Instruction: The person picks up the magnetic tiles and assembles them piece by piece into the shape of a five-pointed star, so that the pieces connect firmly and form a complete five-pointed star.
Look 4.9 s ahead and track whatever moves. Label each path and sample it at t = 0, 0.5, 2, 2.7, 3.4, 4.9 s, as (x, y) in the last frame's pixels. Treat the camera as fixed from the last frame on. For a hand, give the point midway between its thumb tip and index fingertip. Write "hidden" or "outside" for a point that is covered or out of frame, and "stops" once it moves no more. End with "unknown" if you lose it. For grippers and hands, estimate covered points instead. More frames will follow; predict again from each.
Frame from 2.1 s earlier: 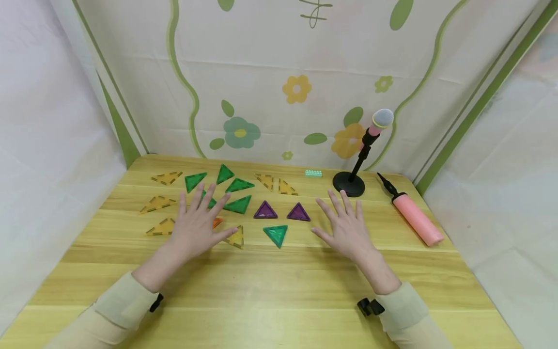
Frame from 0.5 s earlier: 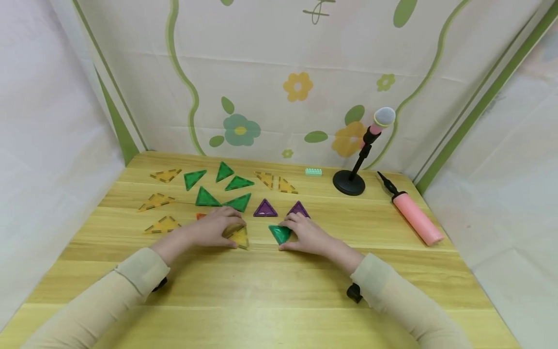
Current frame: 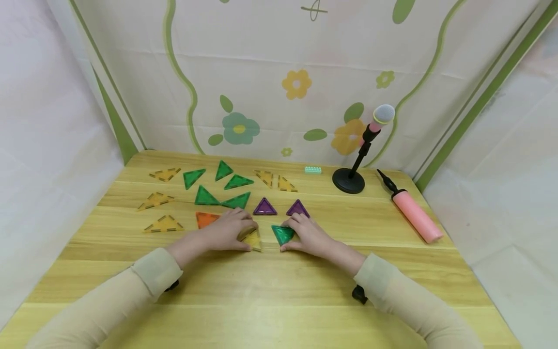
yellow equilateral triangle tile: (254, 239) (263, 238) (273, 245) stops
orange triangle tile: (205, 220) (205, 220) (207, 220) (208, 220) (219, 221) (254, 236)
left hand: (254, 240) (264, 238) (217, 223) (205, 223) (219, 214) (250, 232)

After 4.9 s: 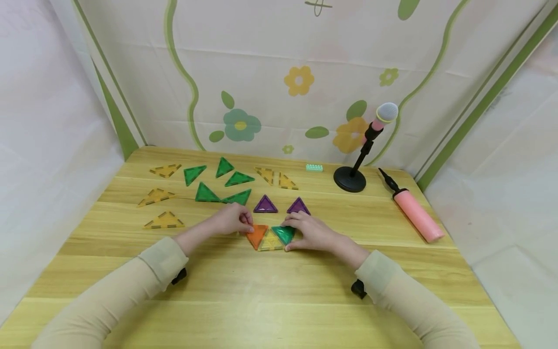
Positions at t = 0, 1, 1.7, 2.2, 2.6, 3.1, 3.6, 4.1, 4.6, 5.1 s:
purple triangle tile: (298, 207) (298, 207) (297, 207) (297, 207) (292, 213) (290, 220) stops
left hand: (251, 230) (256, 238) (256, 238) (256, 238) (257, 238) (256, 238) (256, 239) (259, 211) (265, 199) (265, 204)
right hand: (282, 240) (292, 226) (299, 205) (300, 204) (293, 208) (291, 216) (289, 222) (288, 230) stops

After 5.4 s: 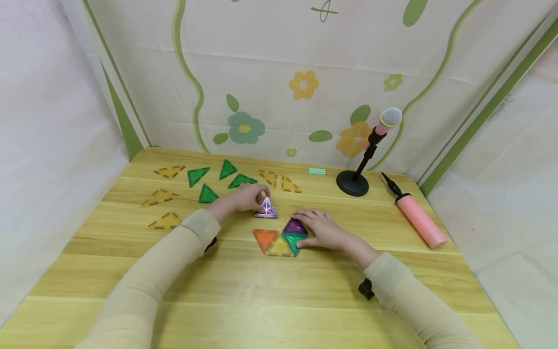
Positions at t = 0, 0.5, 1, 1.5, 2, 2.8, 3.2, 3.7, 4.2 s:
purple triangle tile: (266, 209) (266, 219) stops
yellow right triangle tile: (289, 185) (289, 185) (289, 185) (289, 185) (289, 185) (289, 185) (297, 190) (302, 196) (303, 197)
left hand: (267, 205) (267, 213) (268, 215) (266, 187) (269, 181) (268, 183) (269, 184) (267, 188) (271, 184)
right hand: (293, 232) (293, 232) (293, 233) (293, 233) (294, 233) (293, 197) (304, 197) stops

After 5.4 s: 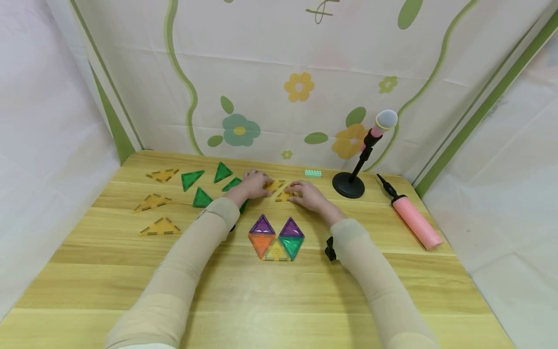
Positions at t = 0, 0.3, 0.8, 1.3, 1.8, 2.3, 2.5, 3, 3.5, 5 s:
green right triangle tile: (201, 199) (201, 199) (201, 199) (201, 199) (206, 200) (205, 201) (205, 200) (205, 201) (205, 200) (212, 207)
left hand: (273, 187) (276, 187) (261, 183) (235, 187) (208, 196) (205, 200) (205, 200) (204, 199) (201, 196) (212, 206)
right hand: (287, 195) (285, 193) (286, 193) (286, 193) (286, 193) (286, 193) (285, 193) (263, 194) (238, 202) (238, 211)

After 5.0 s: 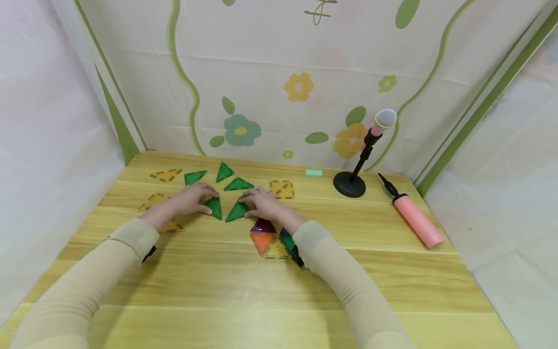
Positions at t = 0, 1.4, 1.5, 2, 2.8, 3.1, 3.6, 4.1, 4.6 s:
green right triangle tile: (214, 206) (226, 210) stops
green right triangle tile: (238, 184) (238, 184) (238, 184) (238, 184) (239, 185) (244, 185) (247, 189) stops
left hand: (214, 205) (217, 188) (216, 186) (217, 185) (217, 186) (218, 188) (219, 180) (222, 177) (218, 177)
right hand: (239, 210) (239, 212) (239, 212) (239, 212) (248, 197) (251, 196) stops

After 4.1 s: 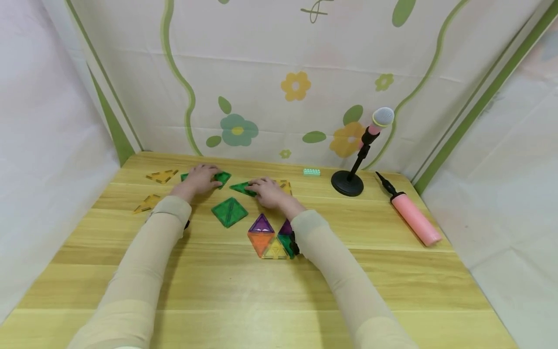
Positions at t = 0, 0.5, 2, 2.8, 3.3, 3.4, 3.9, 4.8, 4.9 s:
green right triangle tile: (222, 178) (223, 176) (227, 179) (234, 181) stops
green right triangle tile: (184, 176) (184, 176) (184, 176) (184, 176) (184, 176) (186, 177) (191, 178) (196, 188) (197, 189)
left hand: (219, 177) (215, 177) (222, 179) (230, 183) (225, 181) (217, 178) (189, 178) (189, 189) (190, 190)

